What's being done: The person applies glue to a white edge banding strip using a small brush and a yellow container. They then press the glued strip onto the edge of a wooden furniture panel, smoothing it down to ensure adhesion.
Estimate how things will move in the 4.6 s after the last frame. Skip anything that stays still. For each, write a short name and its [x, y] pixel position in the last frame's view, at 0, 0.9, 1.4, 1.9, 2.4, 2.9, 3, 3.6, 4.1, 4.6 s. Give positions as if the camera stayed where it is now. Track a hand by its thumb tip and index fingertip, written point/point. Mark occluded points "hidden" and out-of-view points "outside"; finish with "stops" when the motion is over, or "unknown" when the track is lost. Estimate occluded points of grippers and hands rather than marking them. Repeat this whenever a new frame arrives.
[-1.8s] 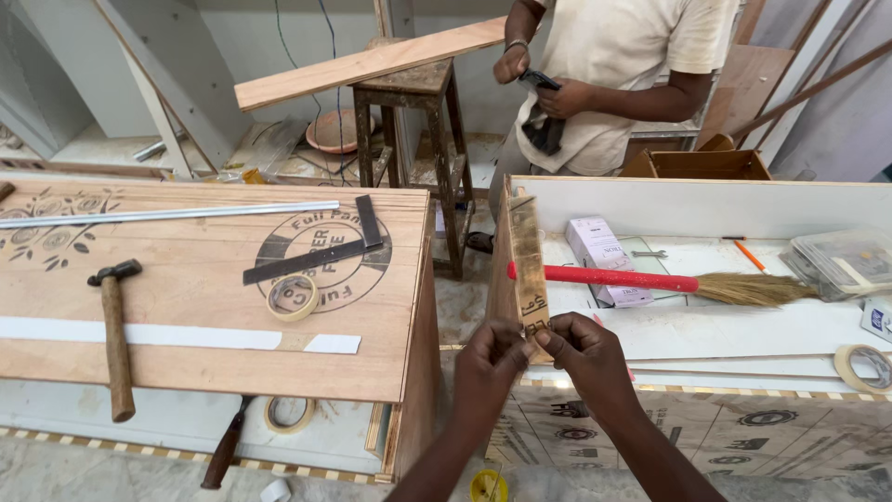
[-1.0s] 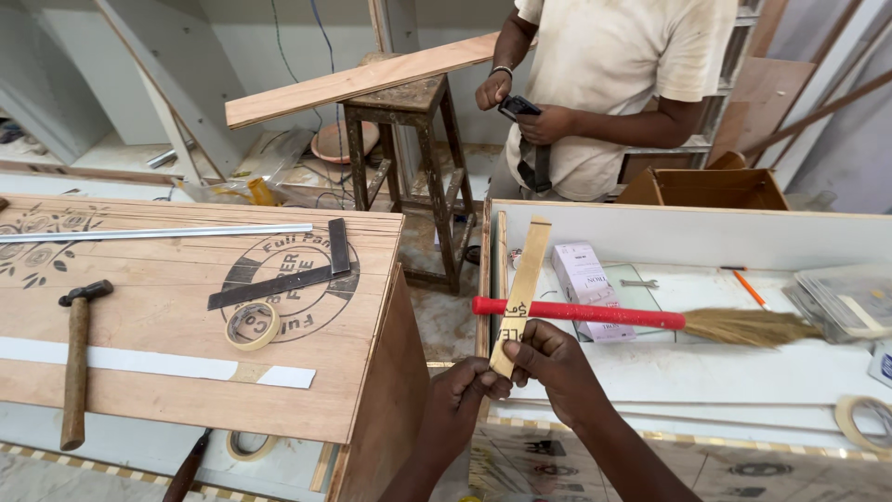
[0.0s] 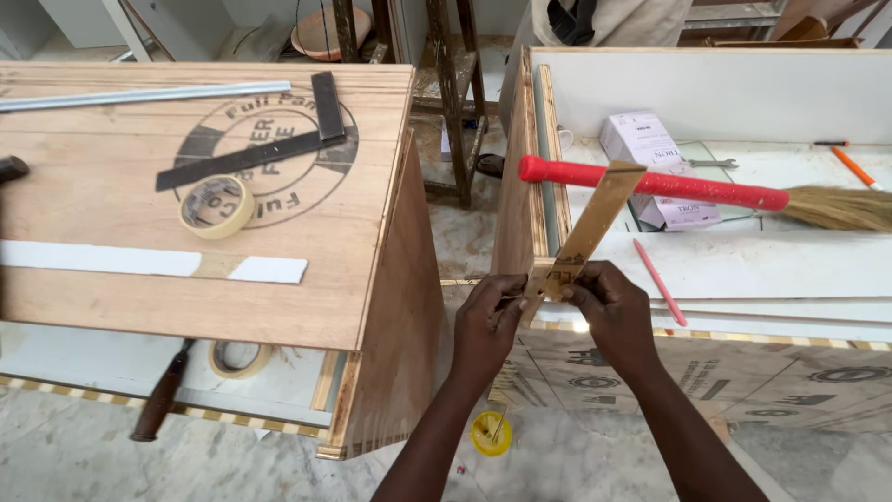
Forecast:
gold edge banding strip with white back: [587, 236] [546, 259] [552, 270] [556, 265] [565, 277] [570, 274] [572, 275] [565, 273] [567, 275] [561, 270]
left hand: [522, 301]/[522, 280] [522, 294]/[518, 289] [526, 311]/[522, 306] [514, 308]/[522, 297] [568, 305]/[531, 283] [594, 258]/[585, 247] [594, 258]/[588, 248] [597, 265]/[592, 251] [589, 273]/[594, 262] [581, 272]/[586, 242]
right hand: [568, 290]/[571, 277] [542, 287]/[556, 285] [541, 301]/[564, 296] [545, 305]/[563, 300] [548, 311]/[569, 305] stops

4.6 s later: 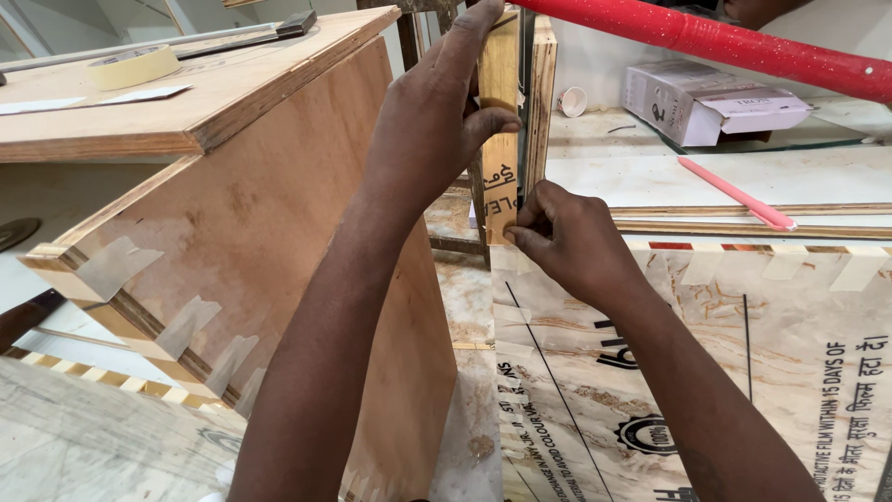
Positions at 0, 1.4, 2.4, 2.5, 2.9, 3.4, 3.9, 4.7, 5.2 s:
left hand: [524, 123]/outside [504, 162]/[478, 42] [510, 165]/[491, 73] [511, 166]/[490, 62] [511, 190]/[487, 28] [506, 195]/[425, 44] [505, 200]/[472, 192] [508, 213]/[487, 185] [510, 218]/[488, 193]
right hand: [512, 236]/[533, 227] [513, 235]/[533, 228] [507, 324]/[508, 249] [501, 321]/[509, 250] [492, 316]/[506, 251] [494, 319]/[503, 255] [503, 322]/[507, 254] [537, 374]/[538, 314] [525, 392]/[522, 332]

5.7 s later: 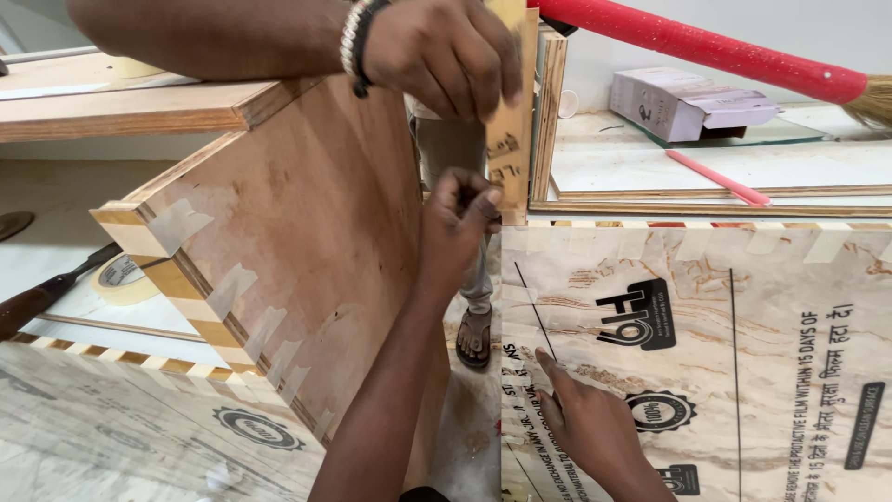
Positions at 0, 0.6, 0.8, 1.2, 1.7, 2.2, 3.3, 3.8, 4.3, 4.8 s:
gold edge banding strip with white back: [507, 109] [507, 109] [507, 109] [507, 109] [507, 109] [507, 109] [507, 109] [504, 144] [507, 235] [519, 262]
left hand: [497, 189]/[488, 188] [490, 234]/[483, 235] [510, 240]/[487, 217] [519, 216]/[491, 192] [518, 214]/[494, 197] [516, 217]/[493, 200] [497, 223]/[494, 223] [336, 223]/[513, 190] [545, 275]/[590, 262] [558, 300]/[596, 288]
right hand: [540, 398]/[541, 345] [595, 293]/[604, 262] [580, 250]/[597, 213] [580, 251]/[598, 216] [578, 252]/[598, 216] [580, 251]/[598, 216] [582, 250]/[600, 216] [581, 252]/[603, 216] [632, 355]/[619, 326] [638, 372]/[631, 352]

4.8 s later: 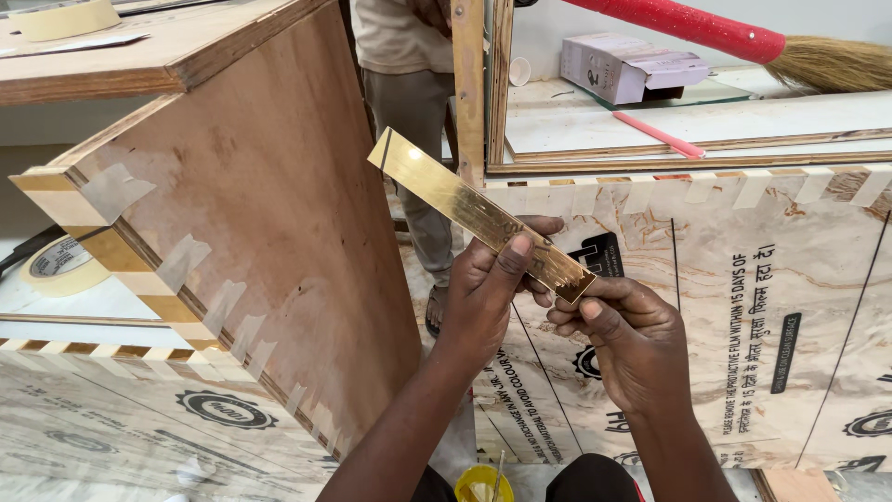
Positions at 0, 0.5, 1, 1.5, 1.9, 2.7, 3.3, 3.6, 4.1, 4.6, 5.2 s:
gold edge banding strip with white back: [481, 215] [475, 225] [477, 236] [474, 245] [459, 250] [514, 268] [488, 271] [489, 270] [473, 260] [464, 259] [454, 286]
left hand: [517, 239]/[552, 228] [526, 252]/[553, 235] [517, 255]/[548, 242] [514, 261]/[544, 251] [503, 266]/[527, 251] [380, 252]/[390, 256] [478, 269]/[481, 265] [480, 270]/[482, 264] [453, 260]/[458, 261] [444, 262]/[454, 260] [436, 290]/[439, 284]
right hand: [592, 305]/[586, 289] [594, 304]/[585, 296] [582, 305]/[570, 295] [580, 306]/[567, 294] [579, 298]/[565, 292] [614, 291]/[611, 287] [588, 298]/[590, 284] [590, 299]/[596, 286] [593, 300]/[595, 289] [588, 303]/[591, 293] [573, 310]/[571, 291]

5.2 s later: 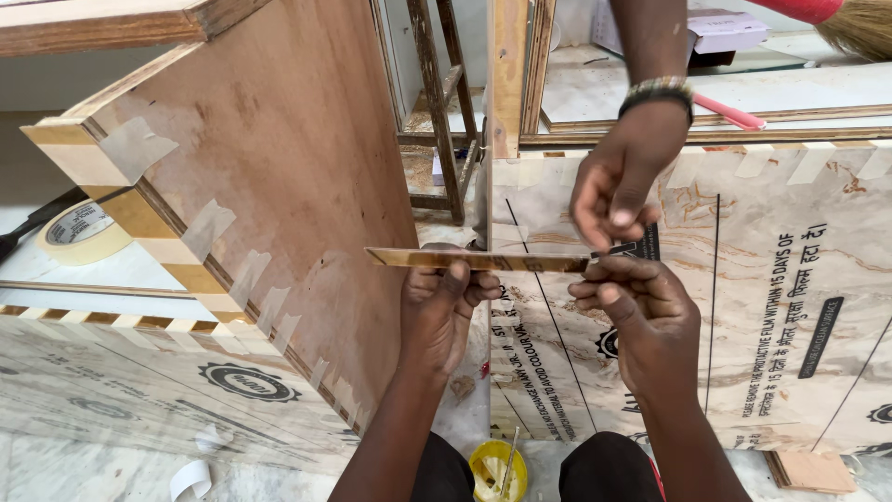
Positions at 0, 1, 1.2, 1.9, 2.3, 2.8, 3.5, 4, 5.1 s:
gold edge banding strip with white back: [477, 261] [505, 304] [513, 308] [511, 313] [515, 316] [513, 315] [512, 308] [513, 303] [441, 241]
left hand: [459, 264]/[461, 258] [525, 329]/[515, 259] [516, 332]/[512, 259] [511, 323]/[511, 281] [508, 326]/[517, 280] [511, 334]/[516, 280] [508, 330]/[516, 274] [517, 331]/[522, 273] [399, 251]/[398, 211]
right hand: [606, 288]/[604, 268] [545, 333]/[551, 318] [538, 332]/[541, 314] [544, 337]/[541, 326] [548, 341]/[547, 331] [540, 331]/[538, 324] [543, 321]/[541, 314] [546, 315]/[544, 308] [553, 225]/[546, 214]

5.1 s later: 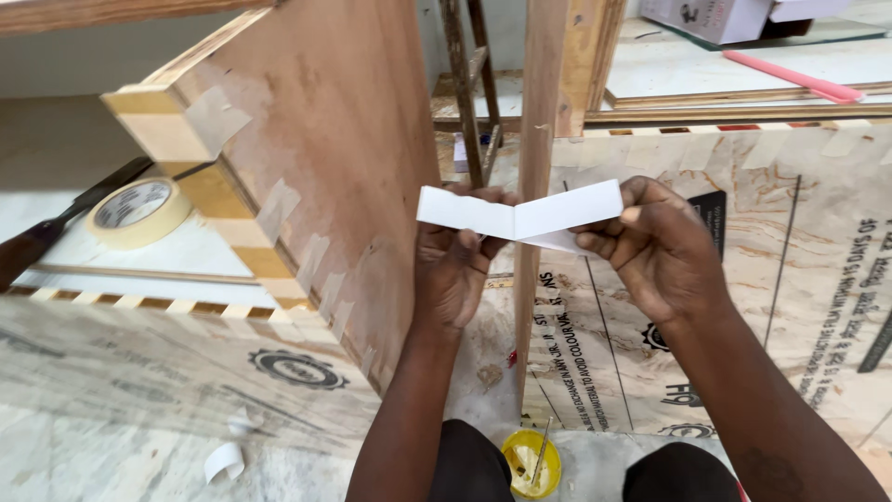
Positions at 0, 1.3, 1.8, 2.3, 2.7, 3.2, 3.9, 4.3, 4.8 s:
gold edge banding strip with white back: [510, 223] [470, 204] [536, 249] [525, 252] [498, 344] [510, 410] [510, 412] [506, 414] [513, 416]
white peel-off backing strip: [569, 209] [601, 366] [578, 416] [554, 470] stops
left hand: [469, 232]/[466, 191] [443, 229]/[401, 171] [520, 238]/[496, 192] [518, 262]/[489, 218] [492, 356]/[479, 325] [504, 420]/[492, 389] [502, 421]/[492, 388] [500, 421]/[488, 389] [508, 423]/[499, 391]
right hand: [632, 209]/[623, 198] [669, 356]/[646, 331] [804, 192]/[827, 169] unknown

